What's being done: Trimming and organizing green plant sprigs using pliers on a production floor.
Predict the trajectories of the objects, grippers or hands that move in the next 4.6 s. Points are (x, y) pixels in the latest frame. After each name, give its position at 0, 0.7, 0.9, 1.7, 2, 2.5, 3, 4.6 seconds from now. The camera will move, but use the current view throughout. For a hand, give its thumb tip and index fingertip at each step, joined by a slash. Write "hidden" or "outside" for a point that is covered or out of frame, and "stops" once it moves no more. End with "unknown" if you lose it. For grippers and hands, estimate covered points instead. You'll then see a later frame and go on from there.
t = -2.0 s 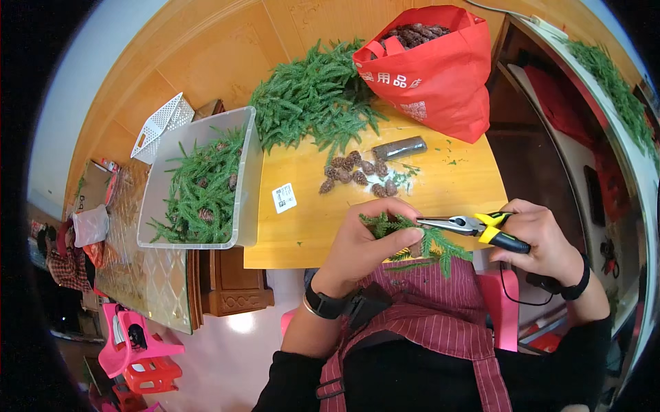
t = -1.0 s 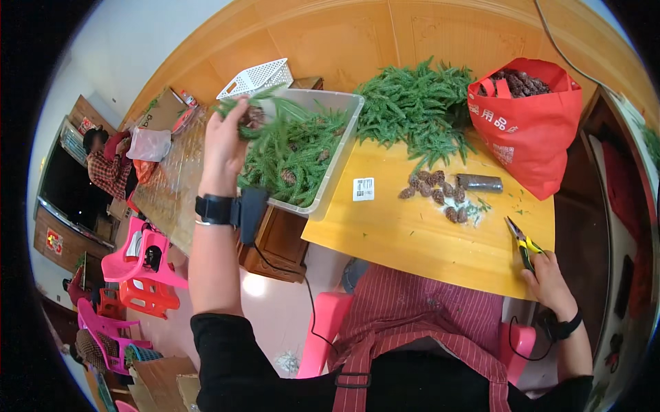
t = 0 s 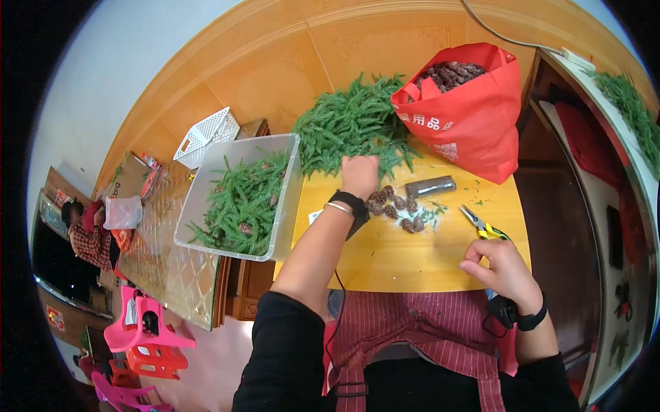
yellow and black needle-nose pliers: (484, 229) hidden hidden hidden (483, 232) (524, 232) (493, 253) (464, 241)
green pine sprig: hidden (431, 216) (434, 221) (439, 223) (441, 225) (443, 220) (444, 227) (436, 237)
left hand: (370, 174)/(374, 168) (414, 218)/(423, 206) (406, 209)/(427, 210) (435, 226)/(437, 214) (437, 229)/(441, 218) (436, 228)/(437, 214) (440, 234)/(442, 221) (433, 243)/(436, 230)
right hand: (464, 265)/(475, 262) (455, 217)/(455, 196) (455, 223)/(458, 208) (471, 224)/(467, 211) (483, 257)/(493, 229) (520, 259)/(513, 263) (492, 283)/(496, 275) (472, 273)/(483, 255)

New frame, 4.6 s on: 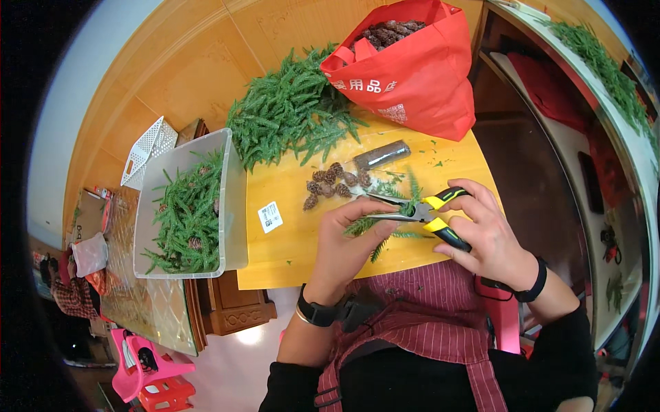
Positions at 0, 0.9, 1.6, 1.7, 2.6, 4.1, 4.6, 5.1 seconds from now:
yellow and black needle-nose pliers: (427, 212) (417, 215) (419, 209) (426, 192) (436, 217) (424, 230) (419, 222) (418, 220)
green pine sprig: (394, 216) (387, 227) (384, 226) (382, 224) (378, 219) (389, 247) (388, 245) (388, 240)
left hand: (392, 224)/(392, 209) (387, 217)/(384, 210) (384, 215)/(384, 211) (380, 217)/(379, 211) (376, 217)/(374, 206) (392, 240)/(392, 229) (385, 230)/(384, 219) (391, 222)/(393, 221)
right hand: (443, 248)/(453, 228) (431, 245)/(439, 230) (430, 234)/(438, 236) (436, 220)/(440, 225) (448, 257)/(452, 242) (448, 253)/(449, 235) (448, 245)/(449, 230) (434, 247)/(439, 230)

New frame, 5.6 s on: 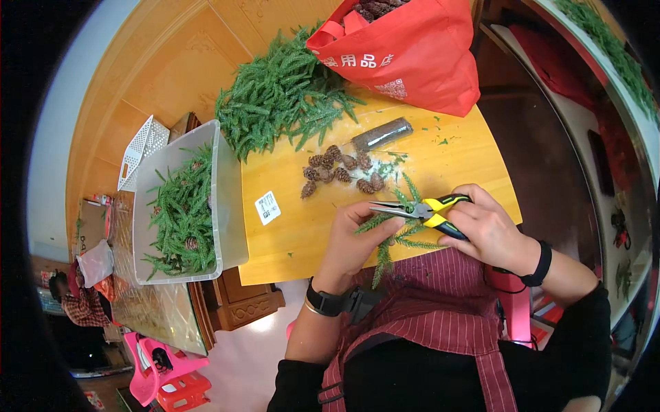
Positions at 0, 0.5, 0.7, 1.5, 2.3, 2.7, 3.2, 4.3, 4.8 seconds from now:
yellow and black needle-nose pliers: (429, 212) (425, 209) (438, 175) (451, 169) stops
green pine sprig: (397, 227) (395, 227) (394, 218) (412, 223) (416, 240) (419, 245) (429, 245) (448, 234) (443, 253)
left hand: (400, 222)/(401, 210) (397, 212)/(395, 203) (388, 214)/(386, 204) (404, 231)/(407, 197) (403, 230)/(399, 190) (405, 238)/(399, 202) (404, 236)/(402, 208) (413, 228)/(406, 216) (427, 257)/(423, 219)
right hand: (445, 245)/(451, 221) (439, 237)/(445, 221) (451, 211)/(453, 203) (453, 215)/(454, 203) (427, 241)/(425, 199) (437, 238)/(429, 207) (439, 238)/(435, 197) (451, 240)/(444, 226) (440, 237)/(428, 225)

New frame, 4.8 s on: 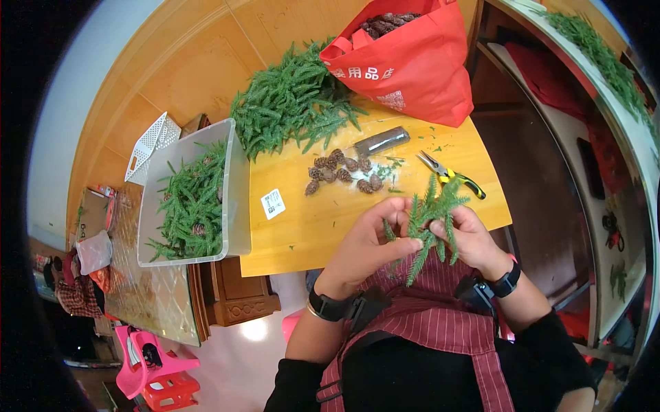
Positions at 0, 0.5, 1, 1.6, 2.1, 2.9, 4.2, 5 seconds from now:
green pine sprig: (429, 218) (452, 271) (451, 253) (387, 219) stops
small brown pine cone: (312, 187) (312, 187) (312, 187) (312, 187) (311, 181) (361, 186) (390, 196) (393, 199)
thin brown wire: hidden hidden hidden hidden hidden (370, 196) (401, 195) (404, 198)
left hand: (418, 240)/(415, 207) (419, 268)/(417, 255) (406, 255)/(415, 255) (379, 256)/(387, 222) (325, 189)/(317, 178) (377, 200)/(359, 172) (391, 213)/(383, 182) (386, 211)/(388, 185)
right hand: (431, 228)/(421, 217) (440, 241)/(435, 229) (454, 229)/(450, 196) (436, 209)/(432, 205) (398, 155)/(398, 154) (394, 196)/(394, 191) (416, 198)/(415, 189) (419, 200)/(412, 187)

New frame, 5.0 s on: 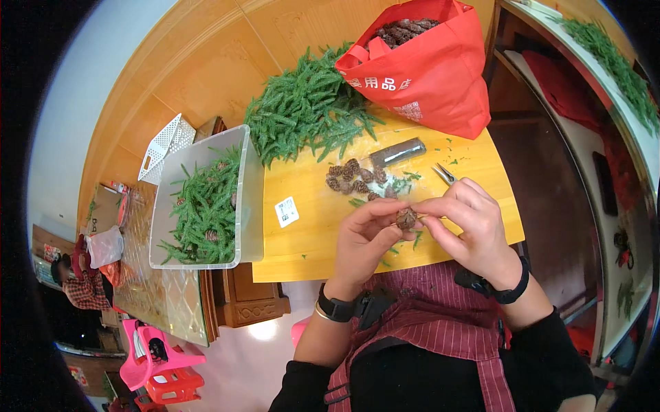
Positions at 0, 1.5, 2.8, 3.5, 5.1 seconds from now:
small brown pine cone: (406, 218) (412, 216) (413, 235) (414, 231) (425, 244)
thin brown wire: (418, 217) (419, 210) (404, 218) (415, 220) (422, 235)
left hand: (399, 230)/(402, 203) (396, 222)/(405, 202) (395, 212)/(410, 218) (408, 228)/(413, 217) (424, 249)/(418, 229)
right hand: (433, 219)/(426, 207) (440, 225)/(436, 218) (437, 228)/(433, 219) (439, 226)/(436, 208) (435, 239)/(434, 232)

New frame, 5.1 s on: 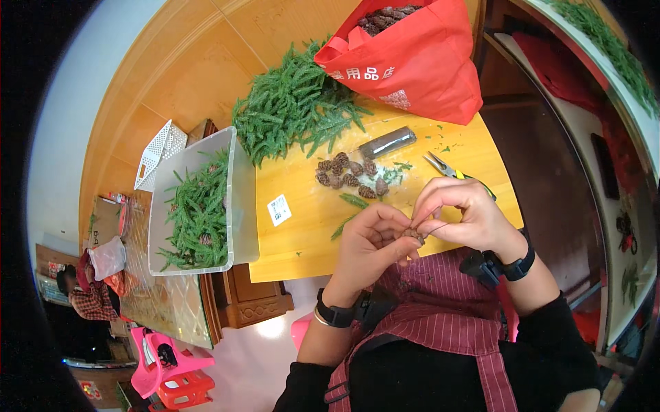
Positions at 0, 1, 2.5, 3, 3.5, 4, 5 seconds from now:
small brown pine cone: (412, 238) (413, 238) (400, 231) (398, 235) (399, 233) (410, 239) (406, 240)
thin brown wire: (411, 229) (410, 228) (405, 224) (413, 221) (412, 215) (411, 228) (410, 225)
left hand: (414, 242)/(407, 222) (413, 241)/(399, 219) (407, 236)/(401, 218) (400, 237)/(396, 225) (395, 236)/(392, 223) (402, 240)/(401, 230) (408, 244)/(403, 232)
right hand: (424, 231)/(423, 225) (419, 231)/(417, 223) (419, 231)/(420, 218) (444, 193)/(447, 187) (432, 199)/(421, 184) (420, 241)/(414, 224) (419, 241)/(421, 232)

